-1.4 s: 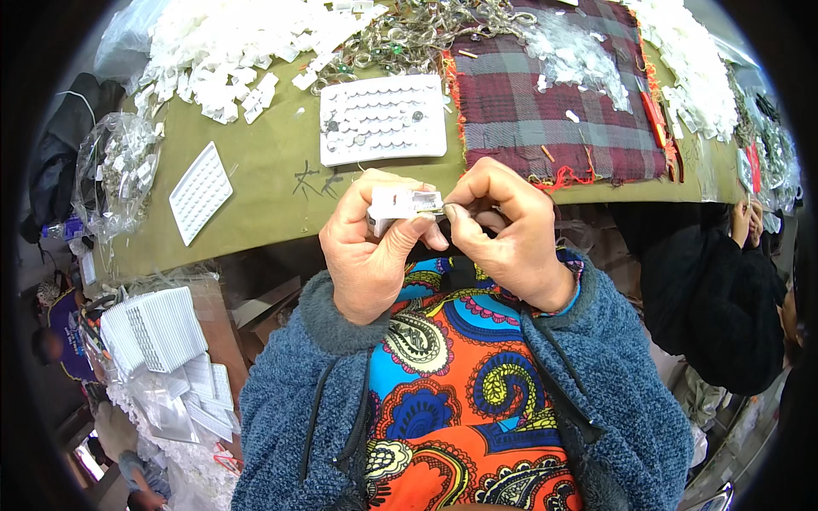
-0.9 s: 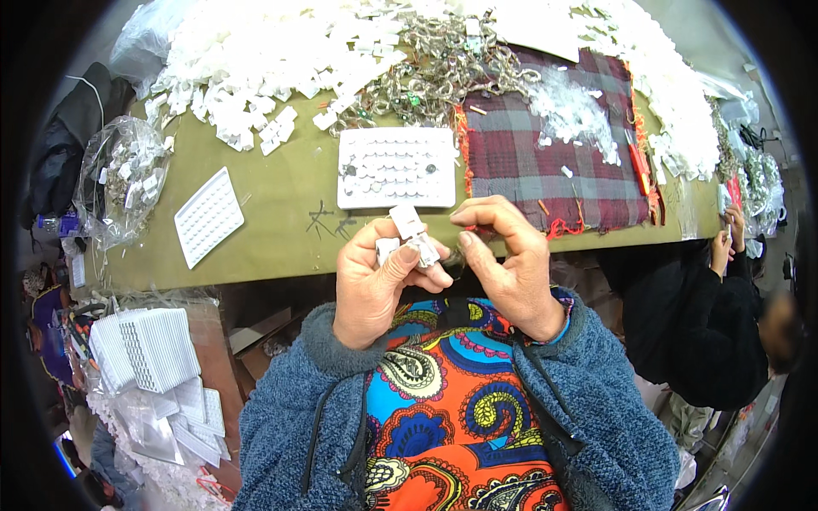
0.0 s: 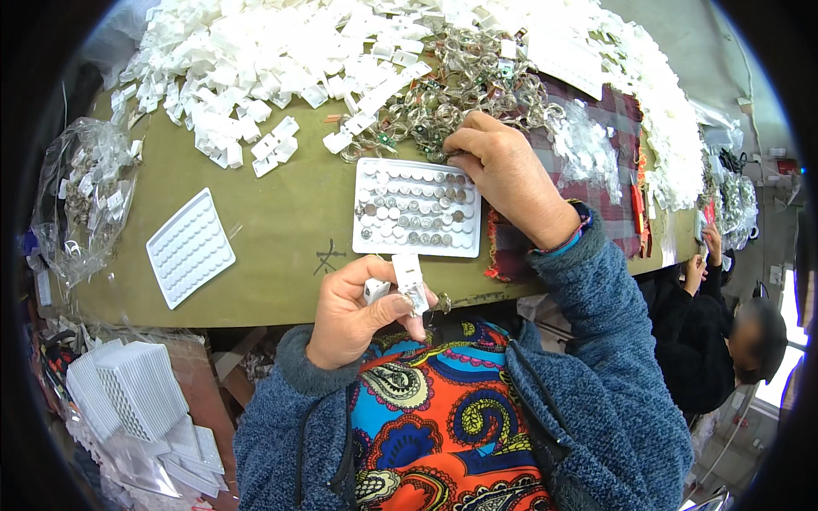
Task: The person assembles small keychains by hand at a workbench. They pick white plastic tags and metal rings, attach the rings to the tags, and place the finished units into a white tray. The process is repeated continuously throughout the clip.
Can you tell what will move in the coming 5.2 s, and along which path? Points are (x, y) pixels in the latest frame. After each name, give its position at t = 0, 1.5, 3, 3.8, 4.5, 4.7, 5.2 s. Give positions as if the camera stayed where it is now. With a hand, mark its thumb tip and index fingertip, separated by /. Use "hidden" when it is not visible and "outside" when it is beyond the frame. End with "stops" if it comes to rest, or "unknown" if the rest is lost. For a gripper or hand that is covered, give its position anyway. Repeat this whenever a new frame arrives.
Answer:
white hinged battery case with LED wire: (410, 282) (431, 278) (425, 277) (414, 275) (408, 279) (413, 286) (445, 303)
closed white battery case: (374, 291) (394, 284) (392, 293) (384, 288) (373, 293) (380, 305) (410, 311)
left hand: (402, 300)/(408, 284) (411, 281)/(419, 257) (411, 282)/(421, 269) (406, 279)/(416, 268) (395, 283)/(397, 267) (407, 298)/(412, 288) (443, 308)/(442, 307)
right hand: (457, 159)/(451, 147) (456, 283)/(453, 274) (438, 291)/(437, 285) (448, 241)/(449, 229) (417, 329)/(416, 294) (447, 321)/(426, 299) (450, 297)/(449, 294)

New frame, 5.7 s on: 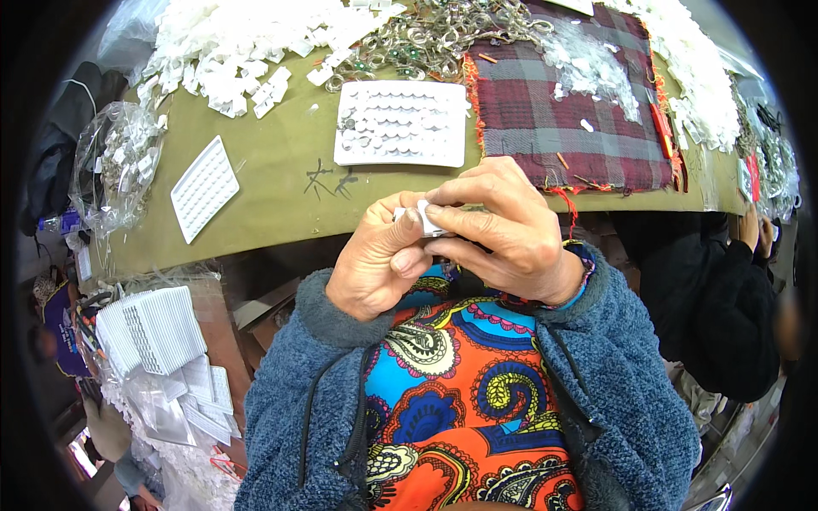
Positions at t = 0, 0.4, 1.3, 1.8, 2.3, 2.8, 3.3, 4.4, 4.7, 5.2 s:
white hinged battery case with LED wire: (429, 218) (430, 212) (447, 200) (451, 201) (423, 207) (408, 213) (420, 217) (304, 203) (304, 192) hidden
closed white battery case: (400, 215) (408, 207) (425, 193) (426, 196) (386, 211) (370, 217) (382, 215) hidden hidden (293, 187)
empty white hinged plastic case: (326, 69) (326, 69) (326, 69) (326, 69) (326, 69) (326, 69) (326, 69) (319, 132) (318, 146) (320, 155)
left hand: (403, 207)/(427, 215) (408, 189)/(426, 195) (431, 185)/(440, 189) (443, 191)/(449, 185) (403, 204)/(421, 187) (385, 207)/(413, 189) (399, 209)/(422, 195) (289, 173)/(316, 161) (293, 158)/(323, 154) (300, 168)/(324, 152)
right hand: (434, 246)/(432, 208) (441, 235)/(450, 209) (586, 161)/(590, 155) (575, 131)/(580, 126) (457, 217)/(427, 192) (432, 204)/(416, 175) (448, 213)/(423, 191) (339, 81)/(329, 75) (343, 162)/(319, 152) (355, 67)/(364, 57)

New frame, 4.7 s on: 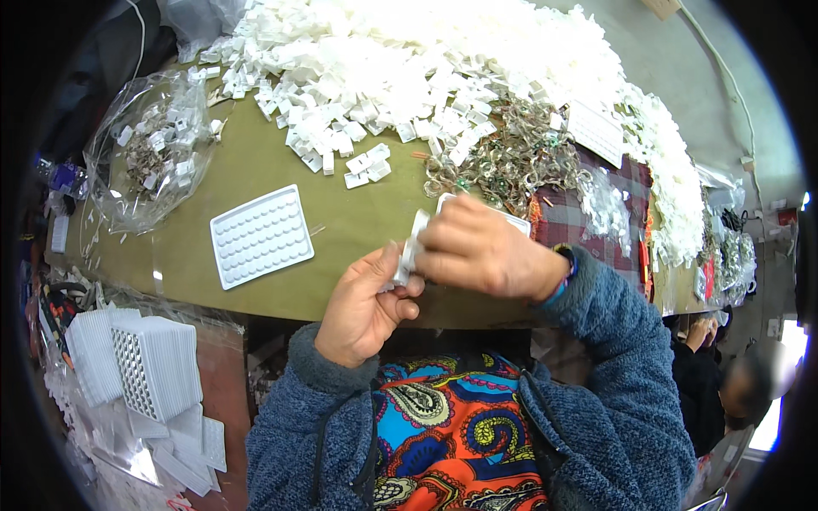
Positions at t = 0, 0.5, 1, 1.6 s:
empty white hinged plastic case: (413, 244) (405, 249) (389, 238) (403, 285)
coiled LED wire with green circuit board: hidden (433, 177) (426, 146) (443, 302)
left hand: (388, 248)/(416, 253) (393, 259)/(410, 248) (378, 252)/(402, 238) (387, 302)/(423, 278)
right hand: (443, 270)/(427, 256) (439, 168)/(448, 162) (436, 132)/(438, 125) (454, 294)/(460, 278)

